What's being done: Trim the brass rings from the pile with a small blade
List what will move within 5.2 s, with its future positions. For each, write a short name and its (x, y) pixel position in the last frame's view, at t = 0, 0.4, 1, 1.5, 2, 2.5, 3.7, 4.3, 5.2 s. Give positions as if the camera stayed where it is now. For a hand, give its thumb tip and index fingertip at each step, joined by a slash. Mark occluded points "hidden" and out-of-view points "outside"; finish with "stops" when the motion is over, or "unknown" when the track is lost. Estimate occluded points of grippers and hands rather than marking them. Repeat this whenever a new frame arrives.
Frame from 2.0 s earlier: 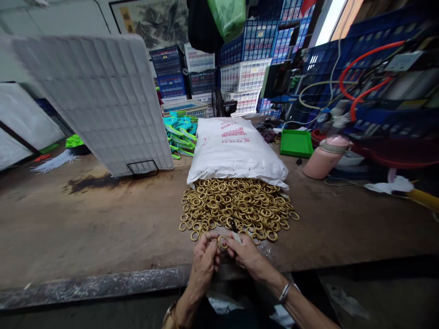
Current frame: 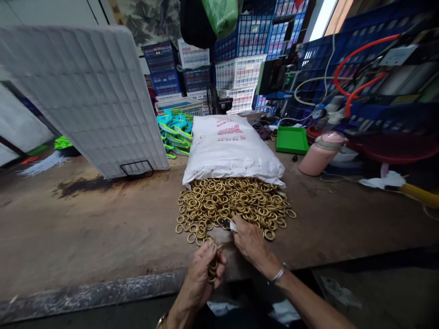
small blade with white handle: (232, 226) (226, 221) (237, 225) (234, 230) (231, 234) (239, 237) (273, 232) (277, 237) (261, 249)
brass ring: hidden hidden (223, 233) (222, 237) (221, 238) (227, 243) hidden hidden hidden
brass ring: hidden hidden hidden hidden hidden hidden hidden (269, 236) (244, 250)
left hand: (216, 244)/(219, 254) (208, 244)/(213, 247) (221, 236)/(221, 235) (221, 238)/(223, 246) (221, 238)/(222, 252) (225, 242)/(226, 254) (245, 282)/(245, 287) (262, 299)/(261, 303) (242, 254)/(244, 263)
right hand: (238, 231)/(233, 227) (233, 225)/(229, 221) (224, 227)/(224, 233) (223, 229)/(223, 234) (222, 231)/(227, 243) (231, 233)/(233, 246) (274, 234)/(275, 232) (273, 235)/(271, 236) (250, 247)/(249, 251)

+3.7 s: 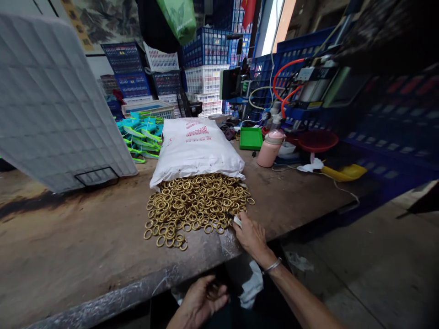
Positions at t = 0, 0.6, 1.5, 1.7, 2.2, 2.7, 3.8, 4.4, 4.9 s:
small blade with white handle: (237, 220) (239, 224) (223, 236) (220, 242) (223, 235) (215, 244) (212, 240) (215, 233) (207, 240)
brass ring: hidden (233, 224) (209, 241) (208, 244) (211, 246) (206, 248) hidden hidden hidden
left hand: (215, 272)/(215, 277) (228, 282)/(228, 286) (207, 244)/(209, 253) (210, 248)/(213, 254) (210, 246)/(213, 257) (209, 248)/(211, 259) (199, 239)/(201, 242) (202, 244)/(203, 254) (201, 246)/(200, 257)
right hand: (237, 221)/(239, 220) (236, 222)/(235, 224) (214, 236)/(214, 241) (210, 240)/(214, 250) (216, 237)/(216, 251) (226, 251)/(218, 247) (208, 239)/(207, 239) (207, 235)/(209, 244) (216, 247)/(210, 241)

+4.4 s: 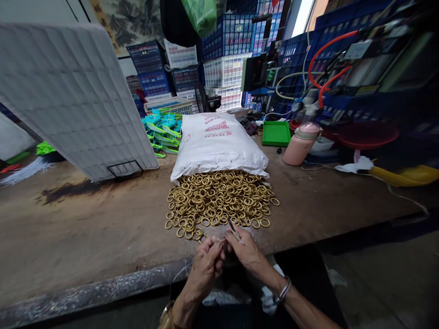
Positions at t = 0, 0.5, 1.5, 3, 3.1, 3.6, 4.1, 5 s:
small blade with white handle: (235, 231) (226, 237) (231, 220) (232, 228) (233, 227) (226, 240) (270, 220) (238, 225)
handful of brass rings: hidden hidden (209, 258) hidden hidden hidden (218, 262) hidden
left hand: (222, 240)/(223, 250) (221, 242)/(220, 253) (214, 237)/(214, 241) (219, 238)/(221, 248) (218, 238)/(220, 247) (218, 237)/(217, 245) (223, 241)/(224, 246) (226, 244)/(230, 242)
right hand: (227, 233)/(228, 241) (235, 245)/(229, 238) (232, 221)/(231, 224) (221, 231)/(224, 242) (223, 229)/(225, 242) (235, 249)/(226, 242) (269, 222)/(270, 219) (227, 233)/(228, 237)

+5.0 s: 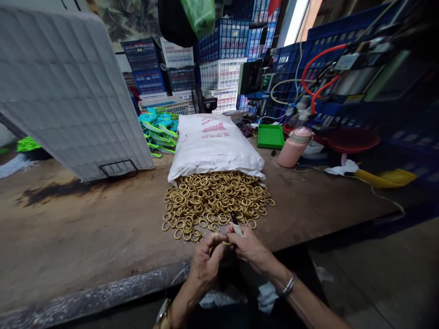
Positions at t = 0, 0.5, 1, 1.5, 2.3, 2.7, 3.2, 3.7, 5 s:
small blade with white handle: (237, 226) (231, 231) (235, 229) (229, 235) (256, 221) (251, 229) (226, 240) (229, 232) (220, 244)
left hand: (226, 245)/(230, 242) (223, 242)/(223, 253) (217, 240)/(217, 248) (217, 243)/(217, 254) (213, 241)/(219, 242) (217, 241)/(218, 247) (220, 241)/(218, 248) (218, 240)/(217, 251) (212, 238)/(210, 247)
right hand: (226, 234)/(227, 237) (221, 233)/(224, 241) (225, 231)/(227, 242) (242, 243)/(232, 238) (255, 222)/(258, 220) (251, 230)/(248, 229) (225, 242)/(224, 245) (221, 234)/(225, 250) (230, 252)/(219, 246)

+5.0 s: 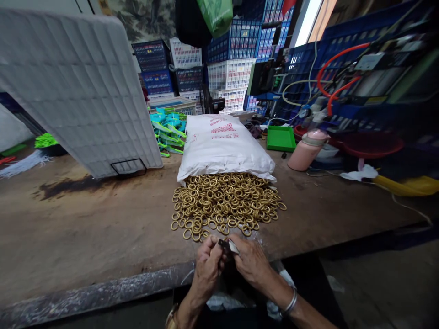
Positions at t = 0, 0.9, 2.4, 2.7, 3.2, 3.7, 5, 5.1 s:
small blade with white handle: (230, 246) (276, 217) (297, 195) (276, 194) (256, 192) (243, 190) (241, 189) (239, 189)
pile of brass rings: (226, 203) (226, 203) (226, 203) (227, 202) (227, 205) (225, 211) (226, 219) (227, 218)
left hand: (223, 240)/(220, 249) (222, 240)/(224, 247) (167, 190)/(169, 193) (179, 188)/(182, 189) (186, 188)/(188, 191) (194, 188)/(194, 190) (200, 190)/(201, 190) (200, 190)/(202, 190)
right hand: (240, 255)/(229, 248) (269, 214)/(272, 209) (294, 199)/(294, 196) (274, 197)/(275, 191) (256, 196)/(256, 194) (246, 194)/(246, 192) (241, 191)/(240, 190) (240, 193)/(239, 190)

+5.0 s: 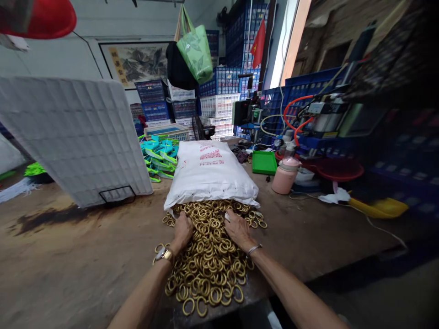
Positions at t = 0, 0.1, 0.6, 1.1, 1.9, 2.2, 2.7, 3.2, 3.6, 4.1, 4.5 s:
small blade with white handle: (227, 217) (225, 217) (265, 223) (268, 244) (256, 263) (258, 287) (244, 286) (244, 294) (248, 307) (238, 312) (246, 305)
brass ring: hidden hidden hidden hidden hidden hidden (229, 294) (230, 302) (231, 303) (227, 310) outside
left hand: (187, 218)/(188, 218) (186, 218)/(189, 218) (154, 244)/(158, 240) (171, 241)/(174, 240) outside (239, 294)/(240, 303) (230, 298)/(236, 310) (232, 304)/(232, 320) (230, 304)/(228, 317) (232, 309)/(229, 324) outside
right hand: (227, 219)/(226, 217) (225, 220)/(224, 217) (265, 224)/(264, 224) (264, 243)/(259, 242) (260, 267)/(259, 266) (251, 284)/(248, 282) (233, 284)/(236, 309) (231, 293)/(236, 305) (242, 305)/(238, 312) (252, 322)/(239, 313) (255, 316)/(247, 317)

